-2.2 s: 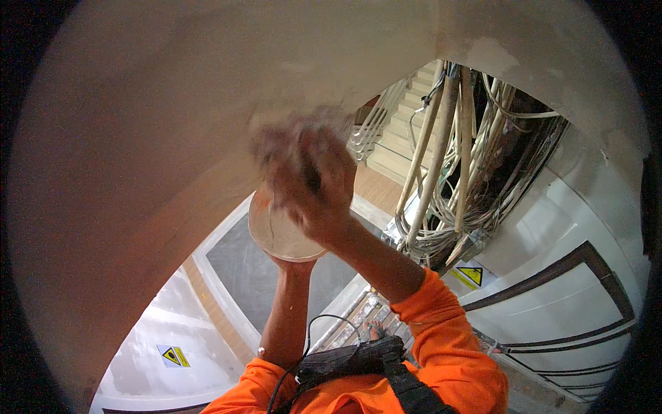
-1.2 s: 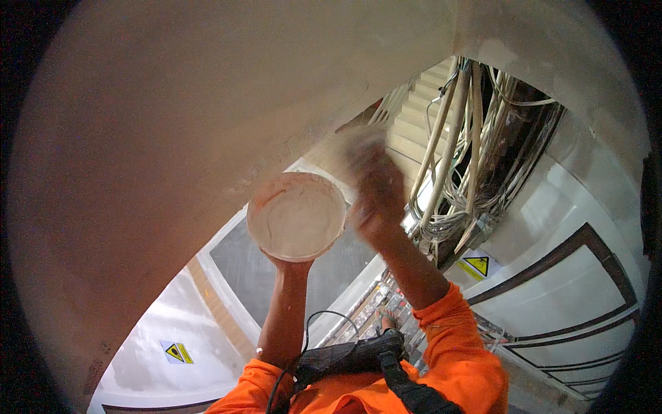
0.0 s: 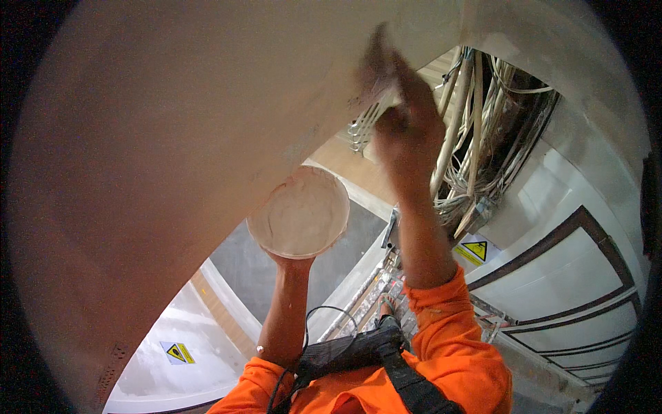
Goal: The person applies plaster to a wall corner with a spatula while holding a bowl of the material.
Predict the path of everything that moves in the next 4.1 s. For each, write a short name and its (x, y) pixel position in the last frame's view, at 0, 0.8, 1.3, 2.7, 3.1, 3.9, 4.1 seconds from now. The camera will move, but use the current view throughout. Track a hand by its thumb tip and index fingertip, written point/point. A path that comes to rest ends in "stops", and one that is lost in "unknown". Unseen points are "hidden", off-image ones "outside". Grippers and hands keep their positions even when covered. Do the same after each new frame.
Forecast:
round plaster bowl: (299, 212) (282, 238) (304, 243) hidden hidden hidden hidden
flat plaster spatula: (373, 67) (372, 82) (327, 119) (275, 184) (329, 133) (340, 126) (259, 245)
left hand: (267, 226)/(279, 185) (288, 263)/(272, 211) (344, 242)/(286, 212) unknown
right hand: (397, 111)/(394, 62) (392, 138)/(390, 83) (303, 178)/(300, 157) (266, 242)/(256, 205) (307, 187)/(307, 154) (320, 184)/(319, 149) (294, 267)/(293, 233)

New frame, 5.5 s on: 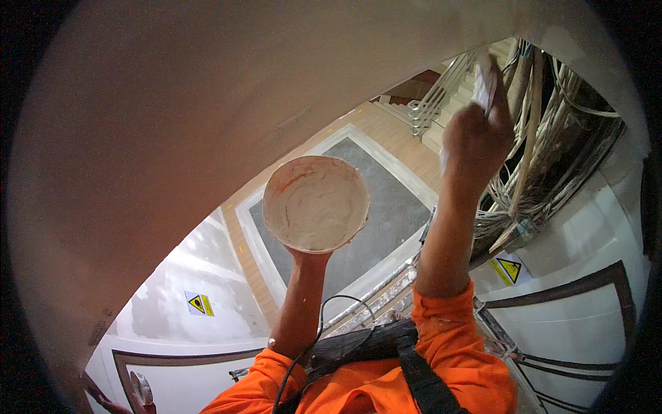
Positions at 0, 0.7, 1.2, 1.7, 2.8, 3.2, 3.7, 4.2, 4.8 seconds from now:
round plaster bowl: (316, 204) (313, 213) (343, 177) (349, 179) (349, 170) (348, 168) (353, 171) (363, 178) hidden
flat plaster spatula: (484, 85) (347, 149) (261, 225) (473, 73) (473, 12) (488, 71) (497, 78) (514, 58) (441, 154)
left hand: (352, 210)/(309, 173) (299, 225)/(325, 176) (365, 203)/(347, 153) (383, 195)/(348, 156) (386, 200)/(354, 152) (329, 194)/(346, 155) (391, 200)/(358, 156) (342, 191)/(347, 158) unknown
right hand: (453, 108)/(461, 70) (370, 159)/(360, 131) (263, 279)/(249, 229) (455, 106)/(461, 76) (486, 55)/(488, 21) (474, 86)/(487, 62) (484, 89)/(496, 72) (504, 78)/(510, 63) (444, 126)/(452, 98)

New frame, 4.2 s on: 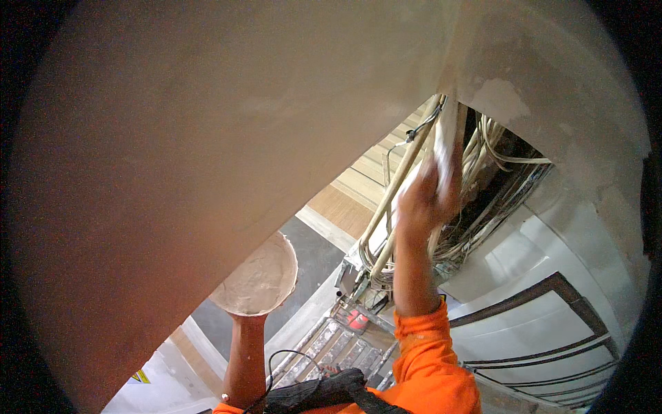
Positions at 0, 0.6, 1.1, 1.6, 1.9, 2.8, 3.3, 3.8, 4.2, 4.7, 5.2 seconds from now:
round plaster bowl: (257, 276) hidden hidden (229, 307) (210, 294) (171, 348) (161, 360) (143, 376) (159, 351) (158, 345) (163, 335)
flat plaster spatula: (447, 129) (338, 275) (330, 177) (429, 155) (417, 140) (183, 291) (132, 348) (124, 367) (204, 396) outside outside
right hand: (429, 156)/(439, 135) (342, 237)/(355, 199) (328, 243)/(327, 198) (407, 179)/(430, 161) (402, 156)/(424, 142) (186, 337)/(174, 320) (156, 366)/(125, 362) (156, 393)/(140, 380) outside/(219, 399) outside/(172, 405) outside

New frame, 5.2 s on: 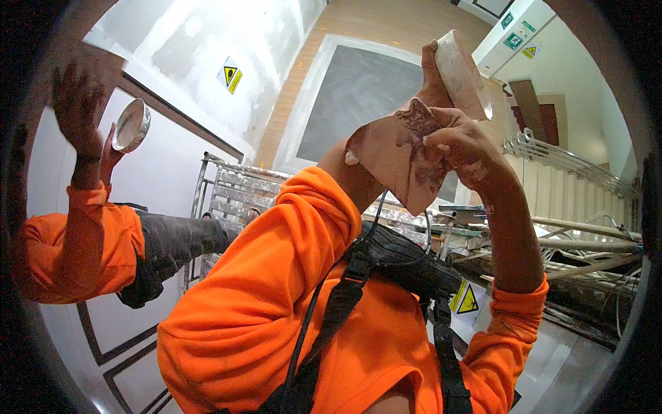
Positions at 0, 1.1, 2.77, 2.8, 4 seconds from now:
round plaster bowl: (462, 75) (500, 102) (518, 88) (519, 89) (503, 92)
flat plaster spatula: (398, 153) (544, 169) (542, 185) (540, 189) (416, 152)
left hand: (420, 39)/(468, 49) (459, 61)/(500, 70) (472, 45)/(519, 54) (471, 45)/(518, 54) (475, 54)/(514, 65)
right hand: (428, 145)/(424, 147) (538, 184)/(541, 167) (548, 208)/(546, 190) (548, 211)/(546, 193) (436, 171)/(444, 148)

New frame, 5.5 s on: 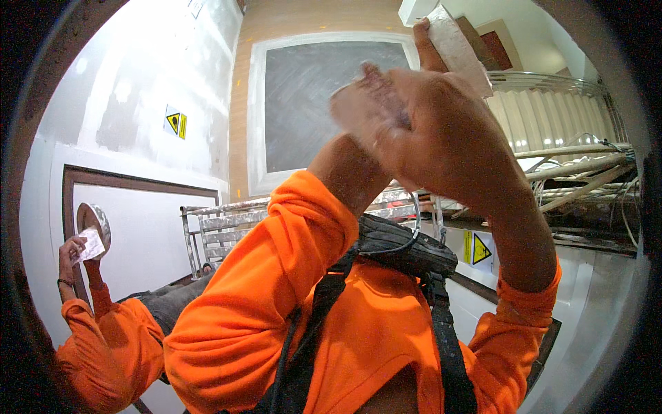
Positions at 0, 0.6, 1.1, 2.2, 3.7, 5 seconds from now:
round plaster bowl: (458, 52) (464, 77) (481, 102) (497, 95) (495, 113) (453, 103)
flat plaster spatula: (369, 107) (507, 136) (564, 195) (537, 179) (547, 199) (483, 111)
left hand: (393, 31)/(443, 20) (408, 39)/(461, 40) (433, 62)/(478, 71) (485, 133)/(482, 54) (481, 119)/(501, 118) (416, 92)/(424, 61)
right hand: (381, 114)/(395, 104) (528, 146)/(521, 138) (546, 210)/(554, 201) (527, 202)/(535, 183) (530, 207)/(540, 211) (501, 130)/(504, 128)

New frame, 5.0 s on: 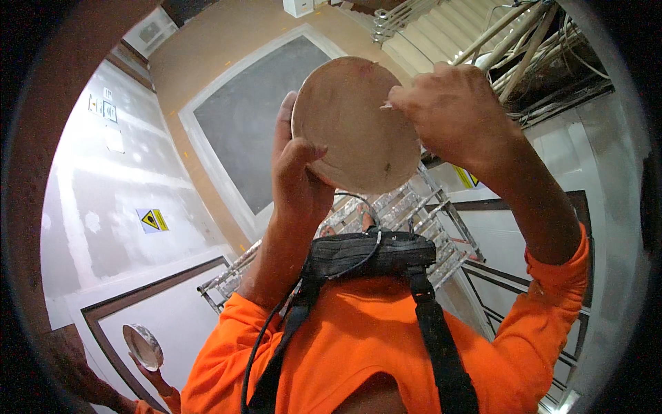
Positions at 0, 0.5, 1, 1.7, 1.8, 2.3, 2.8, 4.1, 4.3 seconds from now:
round plaster bowl: (355, 124) (324, 132) (304, 150) (249, 171) (231, 166) (125, 211) (167, 177) (146, 246) (147, 231)
flat plaster spatula: (389, 106) (350, 149) (360, 158) (279, 97) (255, 84) (94, 125) hidden (34, 265) (37, 192)
left hand: (314, 146)/(310, 96) (288, 160)/(289, 114) (279, 174)/(275, 140) (219, 226)/(218, 176) (194, 227)/(196, 174) (123, 229)/(122, 180) (126, 224)/(139, 173) (131, 287)/(125, 239) (129, 275)/(125, 221)
right hand: (416, 114)/(419, 107) (393, 149)/(378, 144) (359, 135)/(336, 141) (310, 121)/(295, 74) (298, 127)/(280, 67) (114, 200)/(61, 184) unknown

